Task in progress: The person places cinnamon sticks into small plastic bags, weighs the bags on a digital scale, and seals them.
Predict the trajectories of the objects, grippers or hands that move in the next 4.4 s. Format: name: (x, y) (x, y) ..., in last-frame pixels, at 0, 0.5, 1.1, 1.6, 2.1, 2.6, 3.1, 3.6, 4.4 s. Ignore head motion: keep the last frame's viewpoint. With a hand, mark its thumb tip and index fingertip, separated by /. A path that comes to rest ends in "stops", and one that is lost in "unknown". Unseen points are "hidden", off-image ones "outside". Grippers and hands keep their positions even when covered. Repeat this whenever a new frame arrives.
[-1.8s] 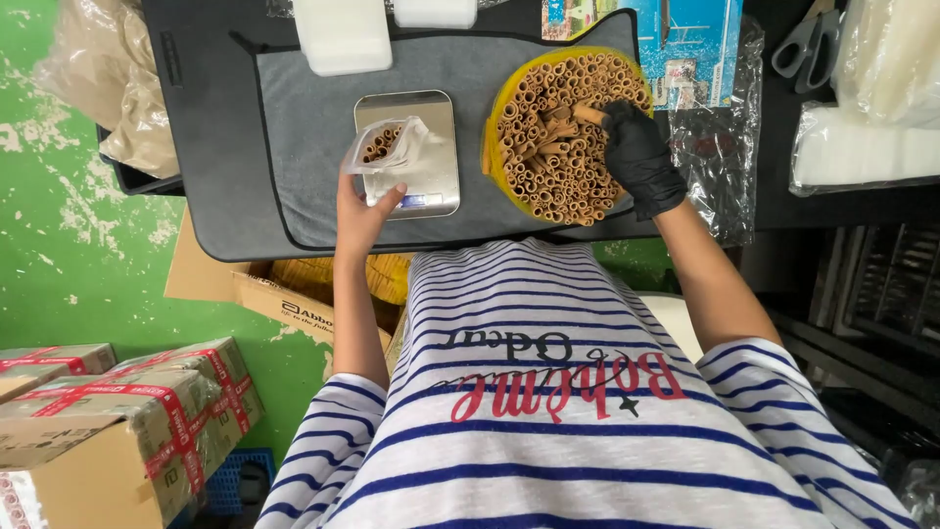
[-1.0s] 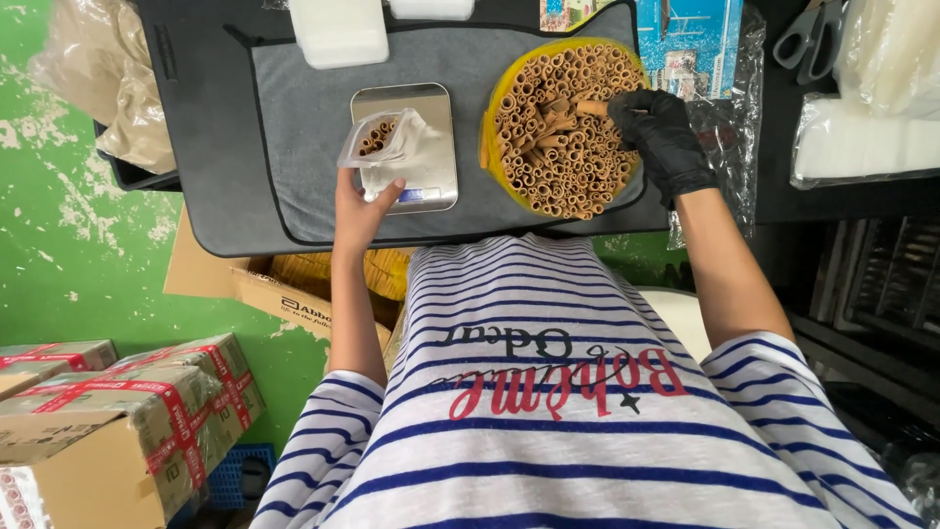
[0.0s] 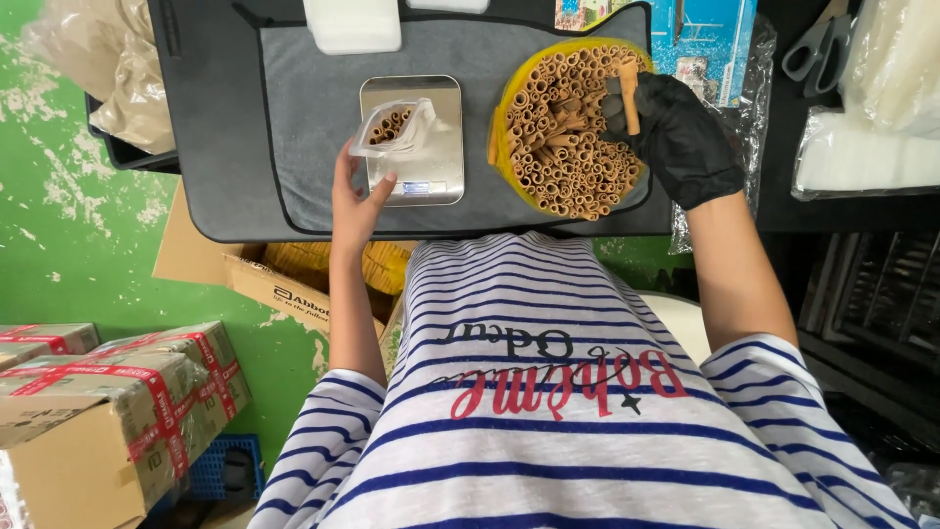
small clear zip pouch: (397, 140) (397, 140) (397, 140) (398, 140) (396, 138) (398, 115) (407, 138) (374, 140) (392, 143)
cinnamon stick: (630, 97) (627, 83) (603, 108) (598, 116) (592, 124) (592, 124) (597, 121) (601, 119) (622, 97)
cinnamon stick: hidden hidden hidden hidden (590, 104) (608, 95) (600, 114) hidden hidden
left hand: (392, 172)/(357, 139) (391, 170)/(356, 135) (393, 171)/(363, 134) (396, 175)/(369, 142) (393, 176)/(367, 148) (430, 138)/(411, 114) (426, 172)/(397, 177) (411, 153)/(370, 129) (434, 156)/(397, 136)
right hand: (637, 97)/(627, 84) (627, 82)/(630, 99) (595, 107)/(594, 100) (563, 99)/(580, 114) (614, 96)/(624, 97) (649, 93)/(670, 95) (632, 100)/(627, 98) (629, 122)/(625, 89) (615, 114)/(628, 89)

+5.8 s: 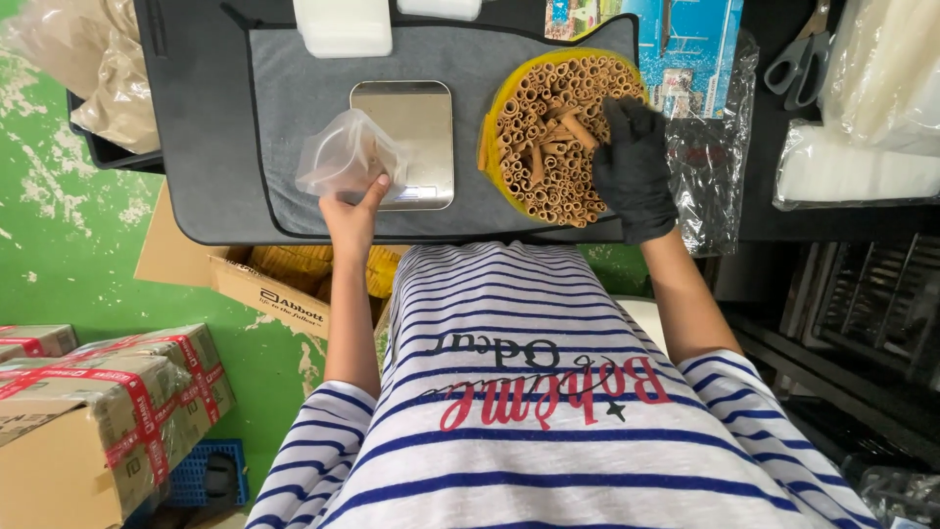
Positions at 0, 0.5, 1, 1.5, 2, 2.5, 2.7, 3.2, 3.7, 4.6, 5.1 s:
small clear zip pouch: (350, 156) (340, 159) (346, 157) (373, 162) (401, 164) (504, 184) (507, 191) (500, 192) (509, 200) (499, 219) (495, 210)
cinnamon stick: (536, 163) hidden hidden hidden (555, 128) (583, 116) (541, 146) (519, 166) hidden hidden hidden
left hand: (394, 176)/(365, 162) (374, 177)/(353, 164) (379, 177)/(359, 164) (410, 185)/(383, 165) (432, 197)/(413, 200) (489, 223)/(475, 214) (491, 234)/(485, 223) (493, 229)/(481, 219) (507, 233)/(496, 211) (511, 239)/(499, 215) (527, 230)/(513, 192)
right hand: (598, 146)/(602, 99) (594, 114)/(600, 117) (579, 111)/(577, 86) (526, 171)/(535, 158) (580, 109)/(573, 96) (638, 72)/(627, 70) (571, 107)/(565, 107) (561, 138)/(555, 131) (569, 162)/(554, 151) (546, 196)/(537, 198) (531, 173)/(538, 169)

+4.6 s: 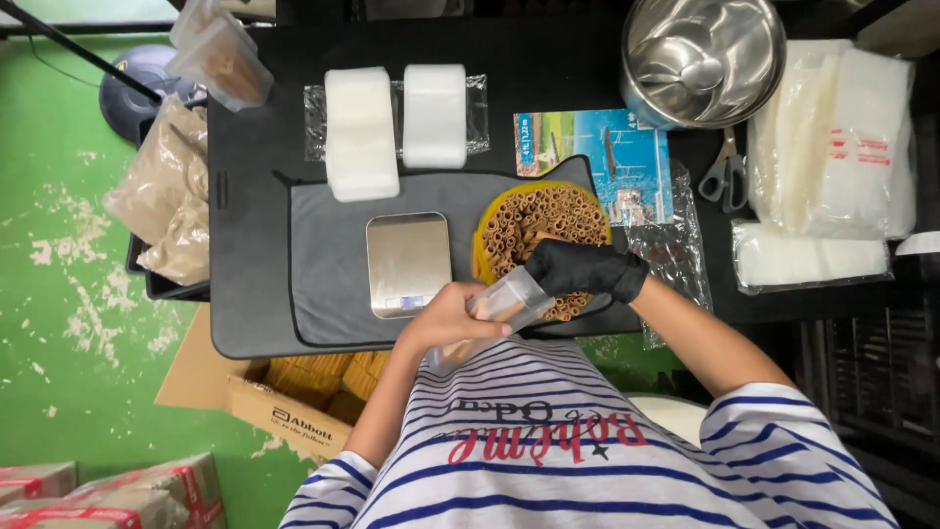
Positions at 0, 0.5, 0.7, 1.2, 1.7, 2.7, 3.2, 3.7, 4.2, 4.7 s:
small clear zip pouch: (492, 316) (488, 309) (492, 307) (492, 277) (445, 250) (408, 264) (408, 264) (452, 300) (458, 275) (450, 258)
left hand: (503, 331)/(492, 313) (514, 322)/(501, 293) (515, 316)/(506, 296) (512, 267)/(508, 255) (442, 244)/(438, 236) (393, 287)/(321, 240) (416, 265)/(394, 239) (452, 282)/(453, 271) (456, 263)/(458, 260) (442, 245)/(447, 250)
right hand: (529, 295)/(523, 297) (515, 278)/(520, 274) (524, 274)/(522, 275) (522, 247)/(517, 233) (524, 252)/(533, 184) (542, 226)/(626, 203) (495, 259)/(554, 209) (470, 267)/(476, 259) (464, 263)/(466, 251) (467, 246)/(466, 234)

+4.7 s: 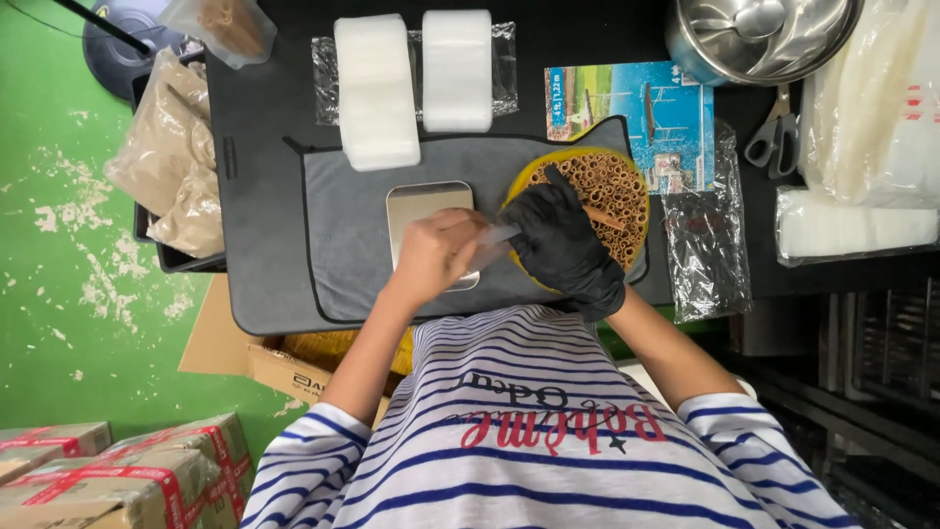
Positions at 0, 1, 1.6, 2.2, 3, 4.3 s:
small clear zip pouch: (491, 242) (223, 55) (235, 58) stops
small clear zip pouch: hidden (453, 57) (453, 57) (456, 56) (526, 215) (504, 184)
left hand: (487, 232)/(491, 236) (182, 75)/(172, 56) (431, 117)/(434, 90) (443, 116)/(447, 117) (557, 219)/(545, 226) (534, 227)/(533, 240)
right hand: (508, 228)/(508, 215) (570, 211)/(603, 176) (598, 228)/(625, 199) (610, 230)/(634, 200) (525, 241)/(537, 226) (562, 214)/(550, 209)

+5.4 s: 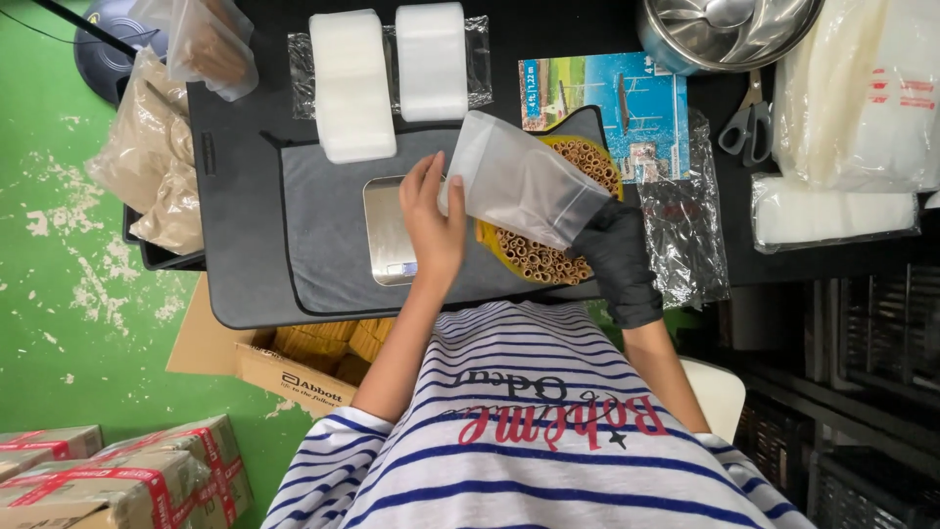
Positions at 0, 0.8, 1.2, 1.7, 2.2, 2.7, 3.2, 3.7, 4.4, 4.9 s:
small clear zip pouch: (524, 182) (524, 190) (515, 195) (511, 211) (515, 198) (459, 204) (439, 230) (436, 229) (455, 231) (473, 214)
left hand: (451, 182)/(442, 157) (463, 186)/(451, 170) (454, 182)/(444, 172) (451, 203)/(448, 197) (470, 219)/(407, 130) (467, 226)/(452, 185) (453, 252)/(422, 209) (450, 250)/(420, 207) (461, 253)/(443, 203) (490, 242)/(480, 183)
right hand: (558, 242)/(561, 224) (534, 244)/(548, 240) (518, 234)/(534, 240) (527, 210)/(544, 234) (532, 227)/(545, 216) (572, 199)/(571, 190) (491, 256)/(494, 228) (497, 248)/(500, 224) (523, 225)/(528, 203) (564, 199)/(560, 189)

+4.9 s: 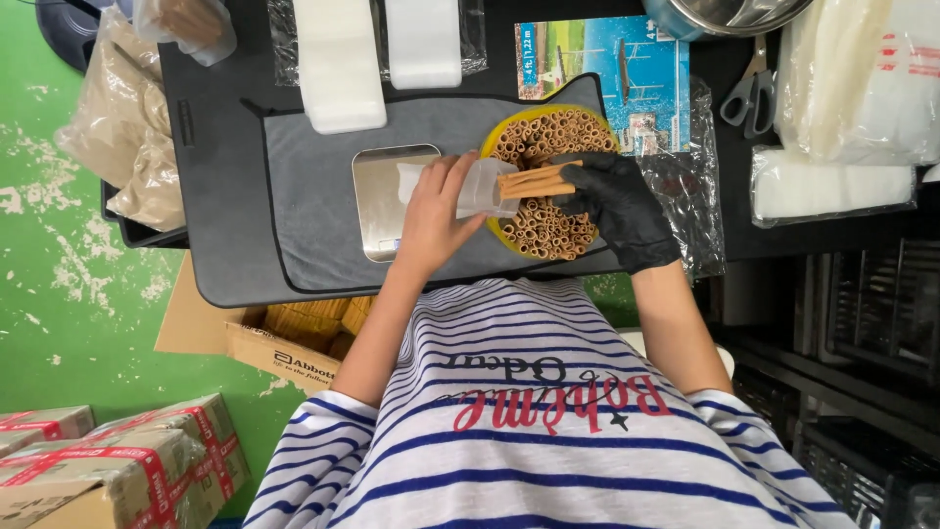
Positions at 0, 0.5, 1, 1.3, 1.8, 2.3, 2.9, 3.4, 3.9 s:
small clear zip pouch: (467, 187) (462, 193) (456, 189) (446, 192) (438, 195) (442, 197) (438, 195) (438, 191) (468, 182)
bunch of cinnamon sticks: (538, 182) (497, 190) hidden hidden hidden hidden hidden hidden hidden
bunch of cinnamon sticks: hidden hidden hidden hidden hidden hidden (509, 185) (519, 182) (571, 176)
left hand: (485, 216)/(475, 153) (479, 223)/(469, 160) (466, 215)/(437, 154) (457, 219)/(426, 159) (450, 223)/(417, 163) (454, 226)/(420, 165) (448, 224)/(416, 163) (451, 216)/(440, 161) (477, 212)/(472, 150)
right hand: (563, 169)/(558, 160) (494, 195)/(505, 163) (518, 184)/(521, 161) (488, 200)/(515, 149) (478, 197)/(517, 143) (479, 190)/(505, 145) (498, 195)/(515, 169) (514, 189)/(530, 158) (586, 178)/(605, 169)

